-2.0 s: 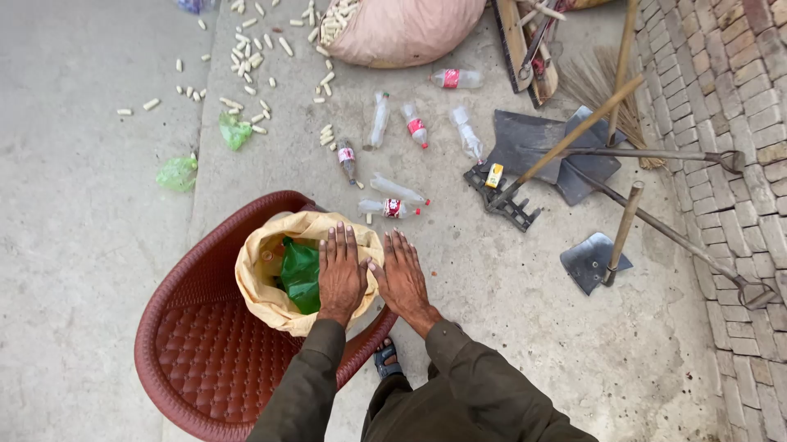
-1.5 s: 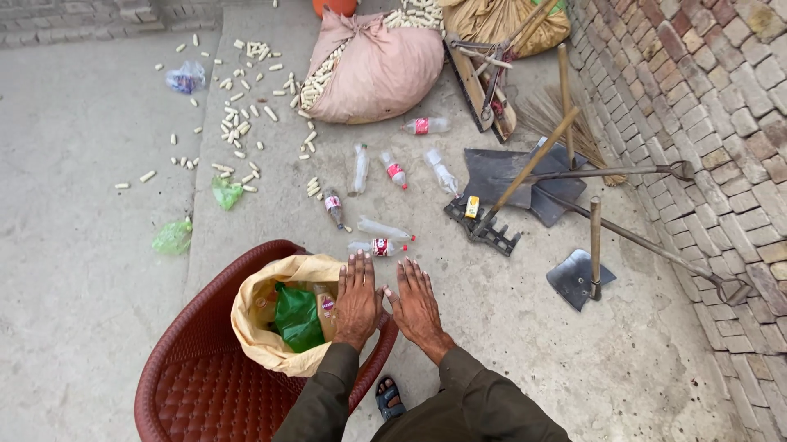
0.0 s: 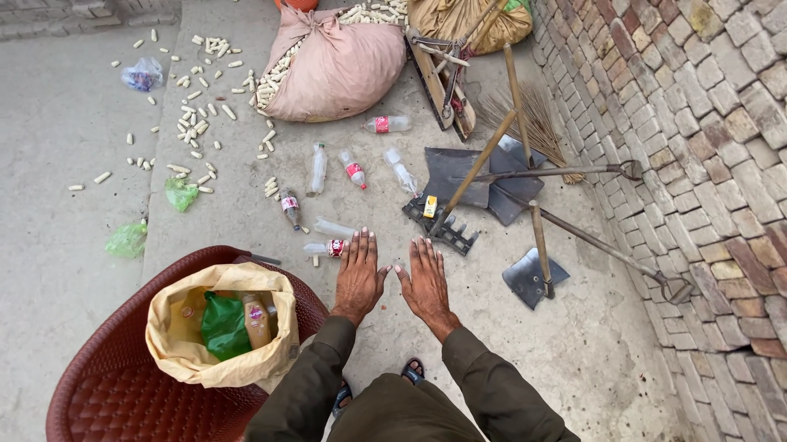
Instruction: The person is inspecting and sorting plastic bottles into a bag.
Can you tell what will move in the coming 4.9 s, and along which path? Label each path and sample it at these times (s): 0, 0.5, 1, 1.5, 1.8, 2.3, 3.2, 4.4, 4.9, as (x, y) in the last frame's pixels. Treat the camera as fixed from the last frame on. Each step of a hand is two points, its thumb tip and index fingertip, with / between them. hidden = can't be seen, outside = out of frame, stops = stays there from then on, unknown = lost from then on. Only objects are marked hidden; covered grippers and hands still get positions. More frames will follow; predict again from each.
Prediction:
left hand: (388, 265)/(371, 235) (407, 262)/(383, 232) (409, 256)/(382, 227) (404, 231)/(377, 202) (392, 209)/(369, 182) (367, 199)/(351, 171) (378, 180)/(359, 152) (416, 160)/(394, 136) (401, 160)/(376, 137)
right hand: (396, 267)/(414, 243) (416, 261)/(430, 236) (419, 252)/(433, 228) (412, 230)/(427, 206) (409, 211)/(428, 188) (406, 209)/(427, 187) (422, 195)/(443, 175) (455, 169)/(469, 148) (441, 167)/(453, 145)

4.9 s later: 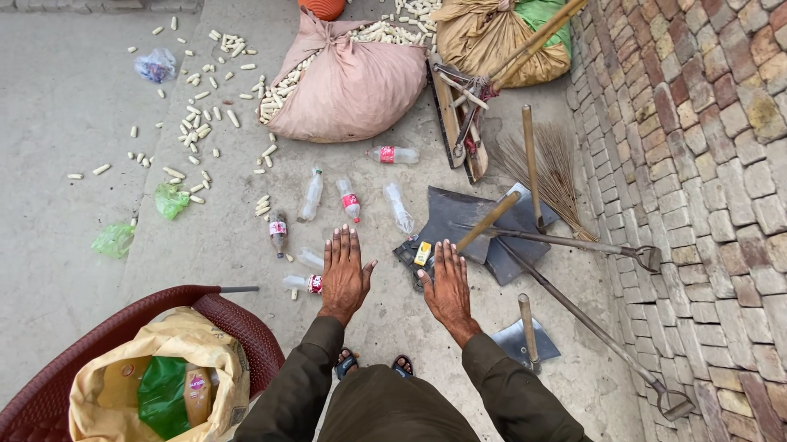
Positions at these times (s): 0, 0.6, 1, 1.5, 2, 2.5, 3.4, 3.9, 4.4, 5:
left hand: (374, 261)/(350, 230) (332, 250)/(308, 220) (323, 248)/(301, 218) (321, 248)/(299, 218) (334, 246)/(311, 215) (353, 242)/(331, 212) (370, 243)/(349, 215) (378, 242)/(357, 217) (377, 243)/(358, 219) (378, 248)/(362, 227)
right hand: (421, 271)/(441, 244) (383, 259)/(404, 233) (374, 257)/(397, 231) (372, 255)/(395, 230) (382, 249)/(404, 224) (396, 245)/(416, 221) (402, 241)/(421, 217) (396, 241)/(416, 217) (396, 241)/(413, 218) (394, 251)/(409, 229)

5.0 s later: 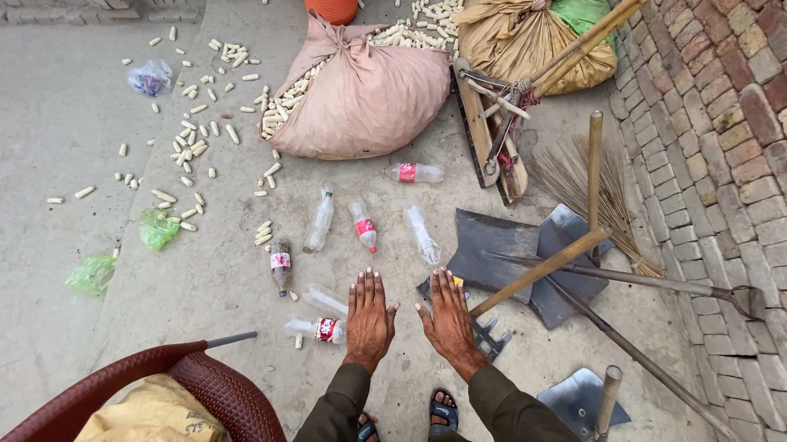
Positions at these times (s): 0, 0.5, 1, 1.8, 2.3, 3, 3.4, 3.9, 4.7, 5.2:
large clear unlabeled plastic bottle: (422, 235) (422, 235) (422, 235) (422, 235) (422, 235) (422, 235) (422, 235) (422, 235) (412, 235) (405, 228)
left hand: (396, 302)/(375, 272) (400, 293)/(382, 268) (396, 279)/(380, 259) (401, 257)/(387, 241) (406, 253)/(394, 236) (408, 257)/(397, 239) (412, 259)/(402, 241) (412, 259)/(403, 241) (413, 256)/(402, 238) (407, 251)/(392, 235)
right hand: (417, 304)/(436, 274) (412, 297)/(429, 271) (408, 287)/(421, 264) (409, 262)/(420, 242) (407, 263)/(417, 243) (424, 259)/(440, 242) (429, 260)/(443, 244) (436, 263)/(446, 241) (427, 262)/(440, 245) (420, 257)/(426, 245)

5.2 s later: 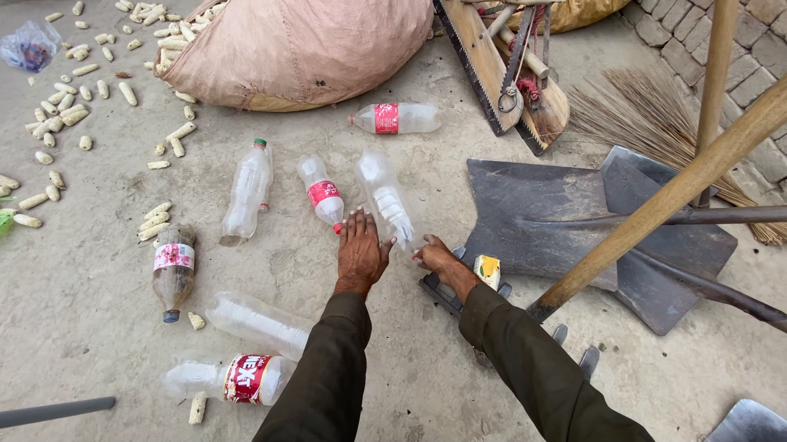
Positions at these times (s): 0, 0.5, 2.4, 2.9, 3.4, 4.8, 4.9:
large clear unlabeled plastic bottle: (387, 201) (365, 169) (386, 183) (382, 190) (380, 184) (394, 171) (395, 170)
left hand: (394, 238)/(366, 213) (382, 207)/(339, 195) (399, 213)/(367, 189) (389, 200)/(369, 192) (390, 201)/(371, 190) (387, 208)/(367, 176) (388, 210)/(370, 176)
right hand: (417, 254)/(423, 238) (388, 254)/(391, 226) (408, 193)/(390, 192) (408, 194)/(388, 197) (406, 192)/(390, 198) (379, 202)/(408, 174) (381, 199)/(409, 173)

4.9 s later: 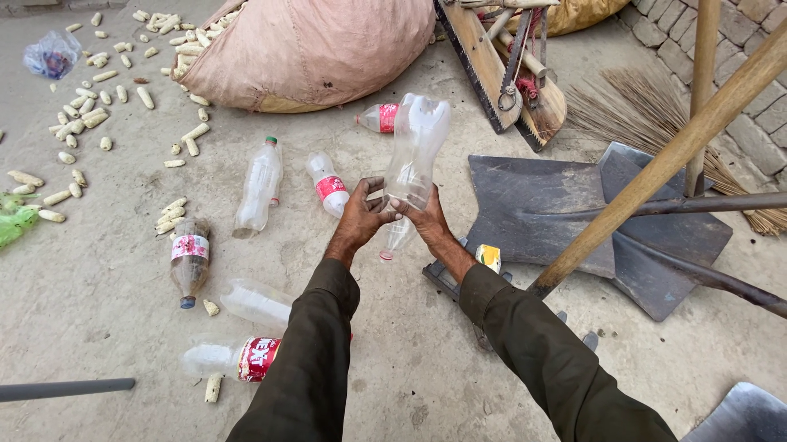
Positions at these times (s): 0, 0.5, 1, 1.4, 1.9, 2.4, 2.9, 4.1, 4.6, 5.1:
large clear unlabeled plastic bottle: (411, 172) (413, 167) (409, 167) (410, 166) (411, 167) (407, 174) (396, 187) (392, 187) stops
left hand: (401, 214)/(383, 180) (419, 221)/(381, 174) (415, 219)/(376, 176) (412, 219)/(376, 175) (414, 220)/(377, 175) (414, 225)/(371, 175) (395, 192)/(376, 183) (391, 197)/(374, 184) stops
right hand: (395, 202)/(422, 177) (411, 190)/(411, 175) (414, 185)/(406, 176) (414, 185)/(404, 176) (414, 184)/(403, 178) (407, 191)/(411, 181) (409, 198)/(397, 193) (395, 199)/(400, 186) stops

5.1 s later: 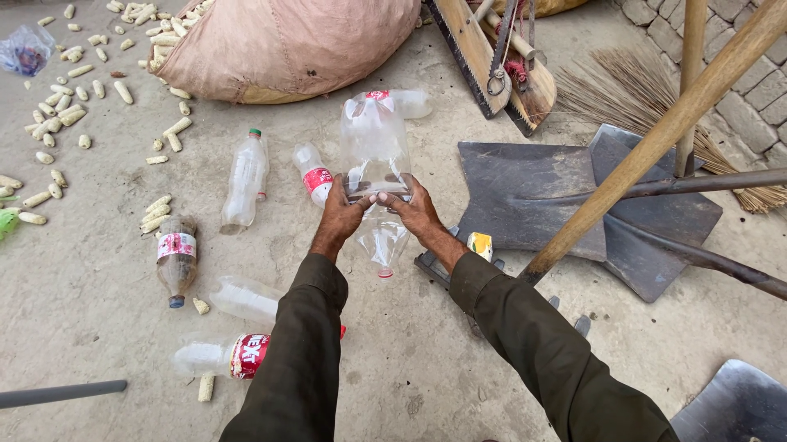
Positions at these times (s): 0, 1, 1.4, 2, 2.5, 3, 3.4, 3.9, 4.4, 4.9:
large clear unlabeled plastic bottle: (376, 179) (378, 181) (380, 183) (383, 186) (384, 194) stops
left hand: (377, 195)/(360, 177) (378, 193)/(354, 179) (382, 200)/(368, 190) (381, 201)/(364, 191) (380, 203)/(372, 195) stops
right hand: (379, 195)/(388, 177) (380, 193)/(391, 179) (385, 193)/(390, 183) (385, 194)/(390, 189) (386, 199)/(386, 195) (389, 197)/(391, 191) (388, 196)/(394, 189) (388, 197)/(396, 192) (387, 199)/(397, 195) (386, 197)/(393, 198)

